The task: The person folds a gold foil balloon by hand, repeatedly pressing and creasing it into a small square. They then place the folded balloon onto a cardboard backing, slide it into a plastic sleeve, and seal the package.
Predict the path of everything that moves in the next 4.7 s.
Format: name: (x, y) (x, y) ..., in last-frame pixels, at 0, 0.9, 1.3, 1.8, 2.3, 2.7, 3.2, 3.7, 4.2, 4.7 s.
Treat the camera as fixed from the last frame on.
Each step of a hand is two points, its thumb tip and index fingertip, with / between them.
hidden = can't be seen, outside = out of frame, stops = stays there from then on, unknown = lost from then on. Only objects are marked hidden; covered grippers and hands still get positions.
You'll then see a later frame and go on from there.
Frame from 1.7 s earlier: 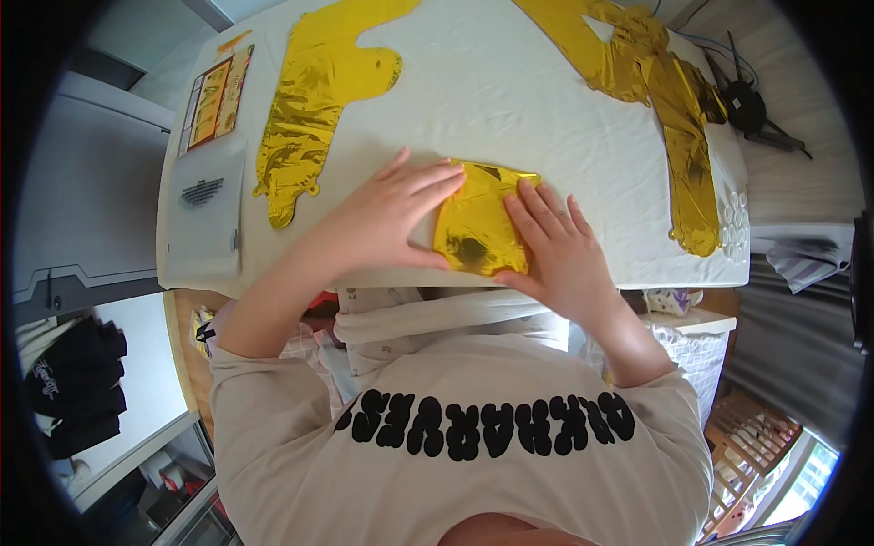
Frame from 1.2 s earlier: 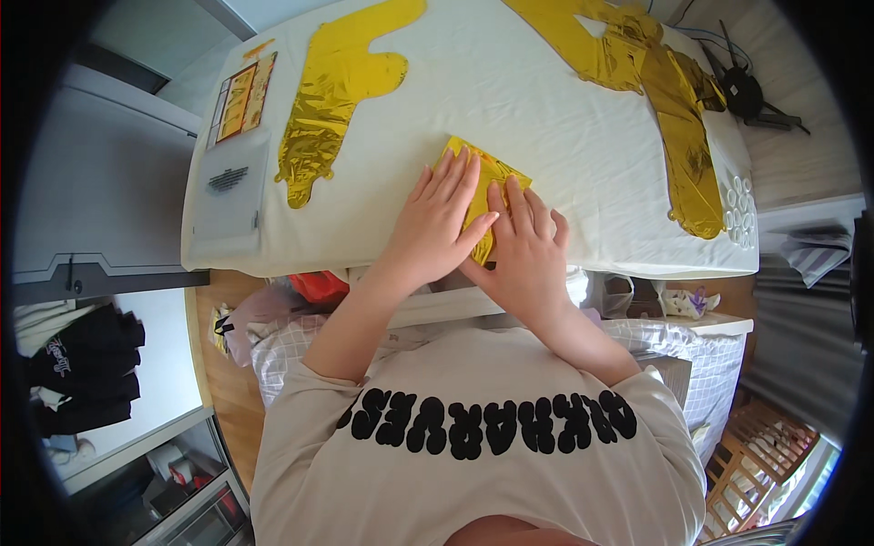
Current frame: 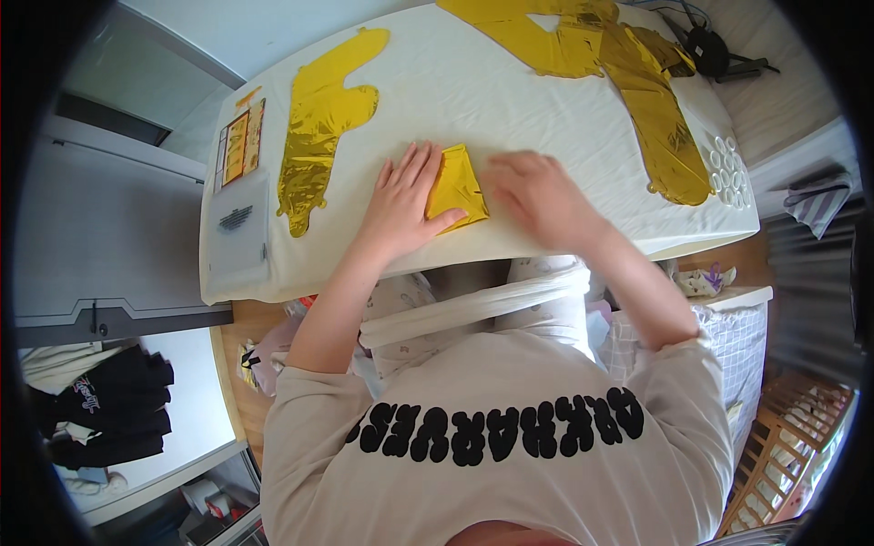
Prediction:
right hand: (498, 201)/(485, 175) (490, 176)/(472, 152) (485, 175)/(470, 153) (485, 175)/(473, 156) (491, 170)/(474, 157) (494, 165)/(476, 146) (489, 172)/(475, 157) (490, 166)/(474, 147) (485, 163)/(470, 145) (465, 199)/(462, 157)

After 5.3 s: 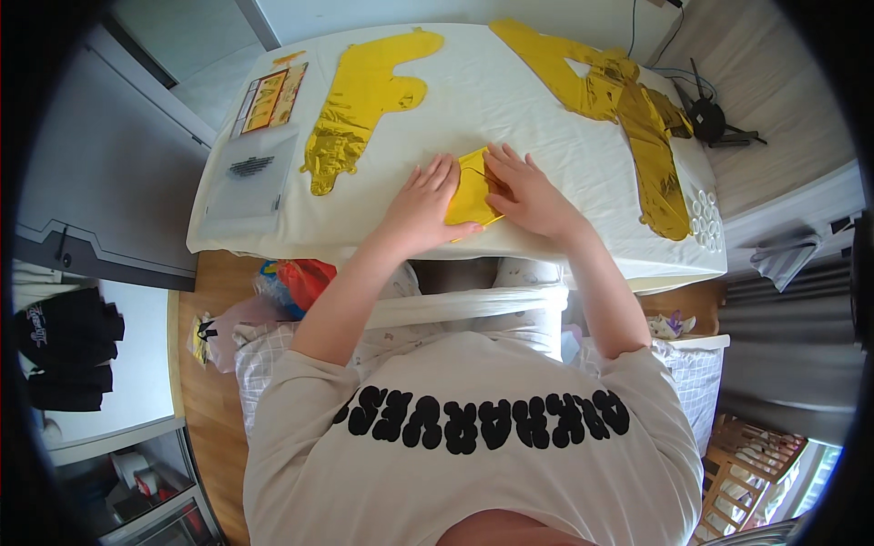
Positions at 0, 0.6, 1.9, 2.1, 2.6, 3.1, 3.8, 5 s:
folded gold foil balloon: (471, 192) (483, 191) (465, 197) (469, 197) (470, 195) (470, 194) (487, 207) (398, 210)
cardboard backing card: (270, 101) (270, 101) (270, 101) (272, 101) (274, 98) (382, 185) (401, 203) (408, 190)
left hand: (476, 228)/(454, 163) (454, 241)/(444, 200) (305, 94)/(285, 88) (302, 102)/(288, 102) (257, 79)/(253, 82) (315, 171)/(312, 158) (449, 305)/(457, 283) (356, 179)/(394, 187)
right hand: (485, 193)/(487, 154) (468, 196)/(476, 158) (444, 204)/(462, 155) (450, 203)/(469, 156) unknown

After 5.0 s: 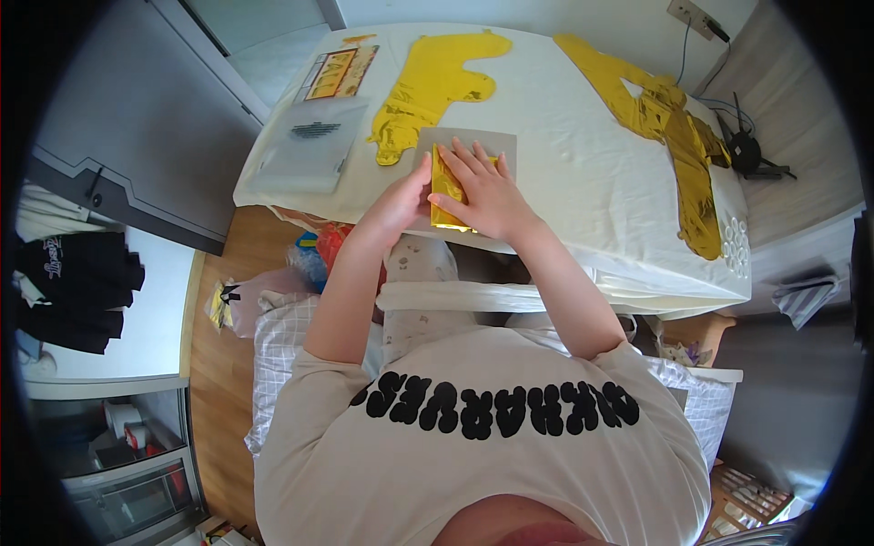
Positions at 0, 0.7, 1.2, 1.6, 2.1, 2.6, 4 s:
folded gold foil balloon: (457, 190) (518, 191) (567, 190) (562, 193) (580, 197) stops
cardboard backing card: (467, 175) (567, 187) stops
left hand: (424, 153)/(456, 169) (516, 228)/(486, 165) (553, 208)/(549, 166) (549, 192)/(546, 171) (582, 201)/(588, 162) (587, 205)/(596, 166) unknown
right hand: (433, 200)/(444, 148) (496, 202)/(509, 156) (557, 184)/(556, 155) (565, 169)/(574, 137) (595, 168)/(607, 140) (585, 232)/(586, 222) (544, 257)/(573, 227)

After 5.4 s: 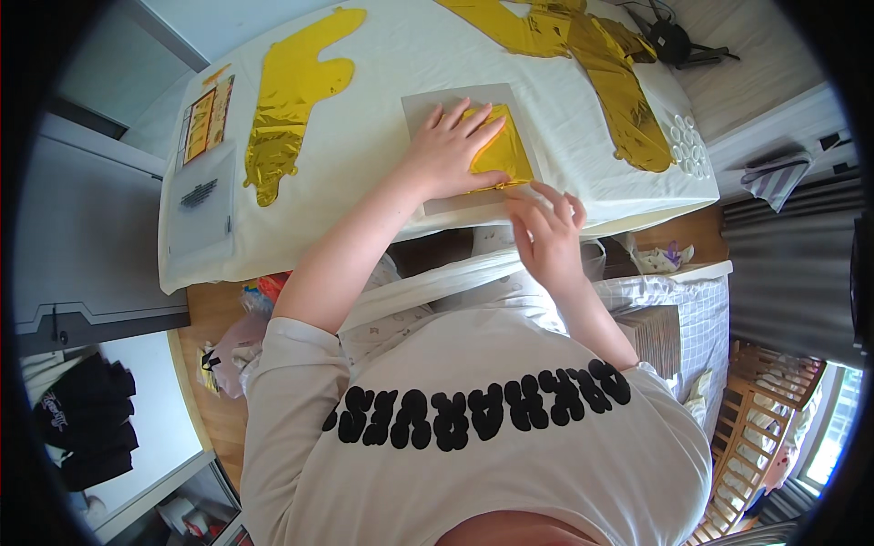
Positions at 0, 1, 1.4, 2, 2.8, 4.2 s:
small white tape loop: hidden hidden (698, 186) (601, 162) hidden hidden
right hand: (511, 220)/(510, 203) (541, 197)/(537, 178) (694, 177)/(698, 172) (589, 150)/(590, 145) (530, 148)/(530, 114) (489, 151)/(495, 112)

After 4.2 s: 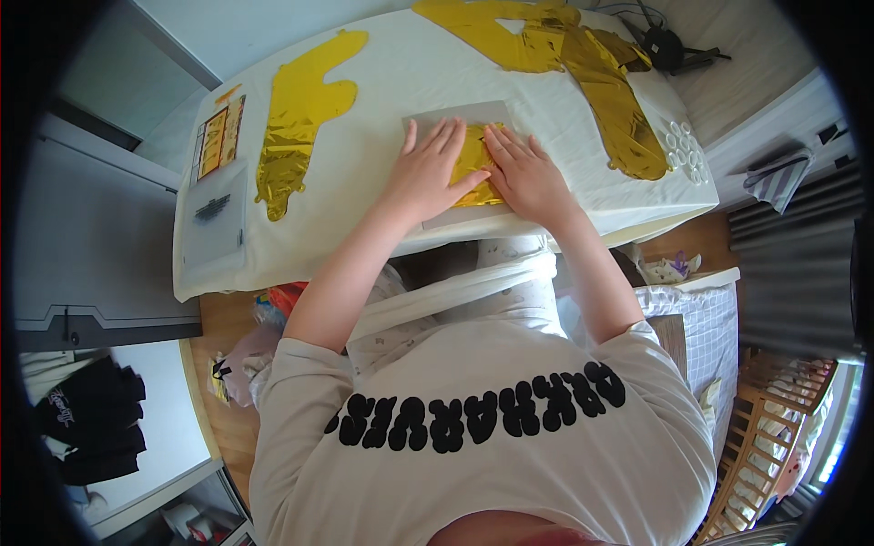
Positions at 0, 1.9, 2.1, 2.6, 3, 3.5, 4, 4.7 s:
folded gold foil balloon: (474, 165) (472, 159) (469, 155) (473, 158) (469, 162) (469, 161) (484, 141) (484, 137)
cardboard backing card: (470, 162) (470, 162) (470, 162) (470, 162) (470, 162) (470, 162) (482, 140) (485, 136)
clear plastic sleeve: (214, 224) (214, 224) (213, 227) (209, 237) (329, 202) (363, 206) (372, 190) (387, 179)
left hand: (485, 184)/(456, 121) (217, 235)/(203, 224) (221, 245)/(212, 233) (220, 207)/(215, 203) (357, 195)/(333, 175) (404, 207)/(398, 161) (415, 185)/(406, 146) (437, 169)/(405, 126)
right hand: (487, 168)/(491, 129) (451, 200)/(453, 129) (454, 197)/(453, 126) (457, 195)/(459, 126) (451, 197)/(455, 127) (443, 191)/(459, 124) (453, 163)/(479, 107) (452, 159)/(484, 103)

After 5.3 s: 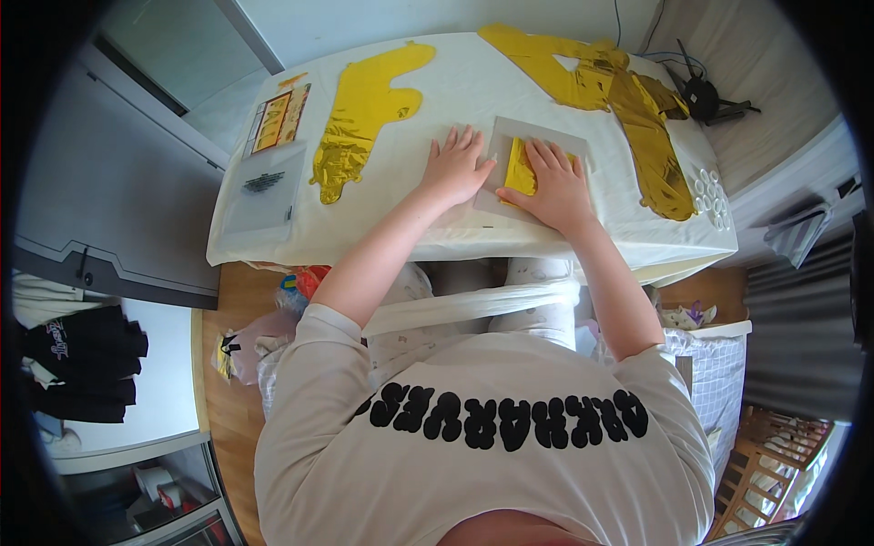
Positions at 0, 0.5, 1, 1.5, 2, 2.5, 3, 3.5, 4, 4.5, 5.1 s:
clear plastic sleeve: (455, 177) (445, 184) (442, 187) (438, 190) (434, 201) (437, 200) (373, 137) (396, 156) (389, 144) (415, 179) (438, 182)
left hand: (491, 163)/(474, 132) (478, 165)/(476, 142) (481, 181)/(473, 151) (469, 182)/(465, 160) (466, 197)/(465, 170) (469, 185)/(466, 167) (351, 116)/(366, 100) (406, 210)/(378, 188) (398, 146)/(407, 126) (446, 186)/(452, 153) (475, 196)/(464, 150)

